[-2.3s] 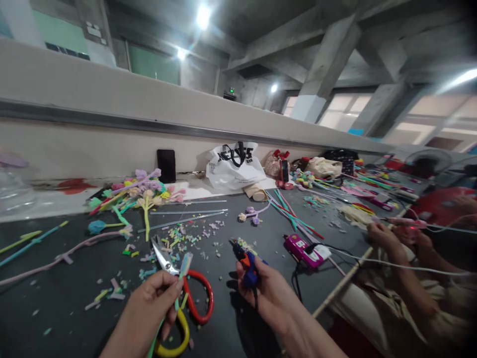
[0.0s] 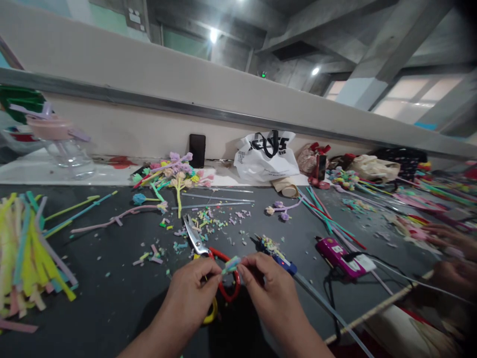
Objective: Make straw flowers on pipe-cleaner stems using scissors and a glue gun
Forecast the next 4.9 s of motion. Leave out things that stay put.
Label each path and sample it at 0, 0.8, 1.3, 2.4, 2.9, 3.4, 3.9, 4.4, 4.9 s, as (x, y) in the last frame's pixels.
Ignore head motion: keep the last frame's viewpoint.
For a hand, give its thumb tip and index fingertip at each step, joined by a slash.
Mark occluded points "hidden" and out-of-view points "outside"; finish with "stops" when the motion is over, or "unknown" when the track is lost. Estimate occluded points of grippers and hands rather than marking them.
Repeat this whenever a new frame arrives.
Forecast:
pastel flower on green stem: (226, 270) (227, 274) (228, 274) (226, 268) (230, 269) (235, 275) (235, 277) (226, 264) (219, 255)
left hand: (218, 278)/(224, 286) (219, 280)/(224, 287) (216, 282)/(223, 288) (226, 274)/(224, 283) (217, 276)/(226, 285) (215, 282)/(229, 291) (217, 284)/(230, 293) (221, 270)/(223, 279) (224, 260)/(218, 272)
right hand: (243, 269)/(239, 271) (245, 266)/(244, 277) (245, 267)/(242, 274) (260, 257)/(255, 264) (249, 272)/(247, 252) (248, 279)/(245, 270) (247, 279)/(246, 277) (258, 270)/(261, 246) (234, 261)/(224, 260)

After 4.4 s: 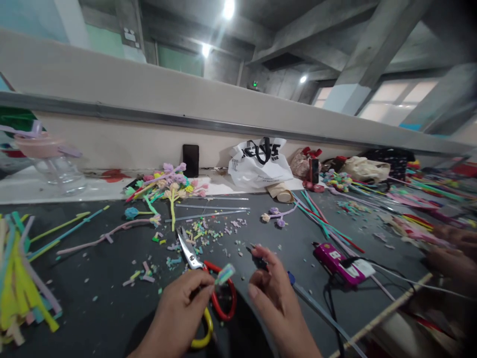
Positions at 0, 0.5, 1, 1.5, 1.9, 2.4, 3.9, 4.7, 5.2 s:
pastel flower on green stem: (220, 279) (210, 270) (203, 259) (175, 240) (153, 261) (154, 267) (156, 266) (165, 264) (155, 260)
left hand: (214, 286)/(216, 296) (215, 276)/(211, 289) (206, 267)/(205, 273) (163, 255)/(163, 247) (146, 269)/(152, 251) (145, 266)/(148, 261) (148, 263)/(149, 254) (165, 268)/(164, 275) (161, 259)/(157, 270)
right hand: (252, 285)/(254, 257) (226, 276)/(217, 275) (198, 265)/(192, 265) (170, 244)/(168, 250) (159, 271)/(155, 276) (162, 273)/(156, 277) (169, 272)/(159, 278) (164, 273)/(173, 265) (147, 279)/(159, 285)

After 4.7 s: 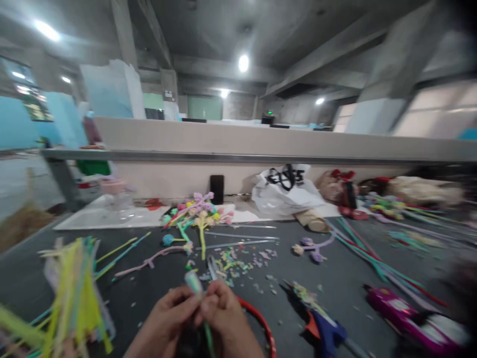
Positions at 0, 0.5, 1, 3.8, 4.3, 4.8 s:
red and yellow scissors: (235, 298) (235, 298) (235, 298) outside outside outside
pastel flower on green stem: (199, 294) (190, 289) (122, 257) (143, 312) stops
left hand: (201, 298)/(198, 306) (196, 288)/(191, 300) (136, 257)/(129, 267) (18, 337)/(17, 348) outside outside
right hand: (200, 303)/(205, 297) (184, 308)/(192, 317) unknown

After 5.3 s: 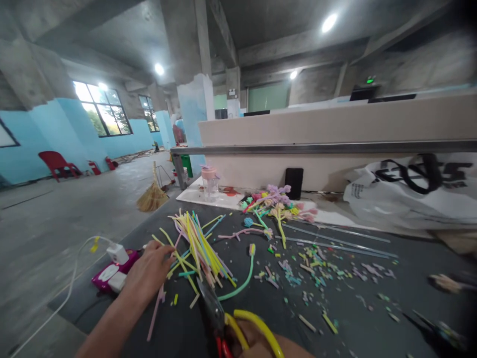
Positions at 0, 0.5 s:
red and yellow scissors: (222, 322) (242, 324)
left hand: (177, 256)/(179, 254) (205, 265)/(205, 274)
right hand: outside/(218, 343) outside

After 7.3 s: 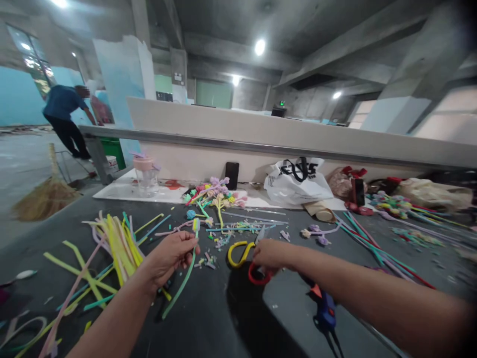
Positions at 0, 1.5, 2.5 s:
red and yellow scissors: (251, 255) (277, 251) (277, 251)
pastel flower on green stem: (192, 259) (243, 253) (258, 268)
left hand: (201, 239)/(197, 248) (264, 254)/(252, 260) (265, 264)/(253, 278)
right hand: (244, 243)/(243, 240) (257, 260)/(259, 268) (275, 286)/(274, 288)

